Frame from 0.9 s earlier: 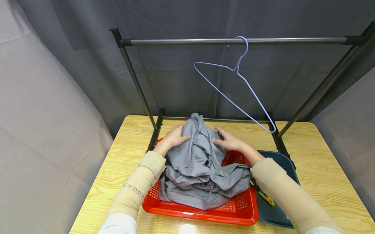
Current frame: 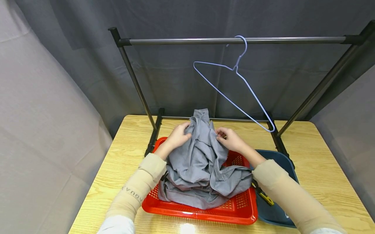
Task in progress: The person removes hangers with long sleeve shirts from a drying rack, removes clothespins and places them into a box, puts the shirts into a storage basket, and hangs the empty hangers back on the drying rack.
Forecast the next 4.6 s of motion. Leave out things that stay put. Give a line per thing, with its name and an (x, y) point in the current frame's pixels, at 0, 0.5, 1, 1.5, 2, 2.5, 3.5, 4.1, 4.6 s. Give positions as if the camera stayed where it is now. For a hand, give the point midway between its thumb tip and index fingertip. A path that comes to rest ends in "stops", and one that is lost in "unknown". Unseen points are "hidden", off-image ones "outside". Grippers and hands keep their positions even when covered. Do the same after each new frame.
gray long sleeve shirt: (200, 158) (201, 163) (202, 169) (202, 170) (202, 170) (202, 170) (203, 171) (202, 173) (202, 176)
left hand: (196, 128) (191, 141) (191, 156) (192, 159) (190, 156) (189, 133) (191, 127) (192, 141) (192, 151)
right hand: (221, 135) (223, 145) (226, 163) (226, 167) (225, 162) (221, 134) (214, 132) (219, 147) (222, 154)

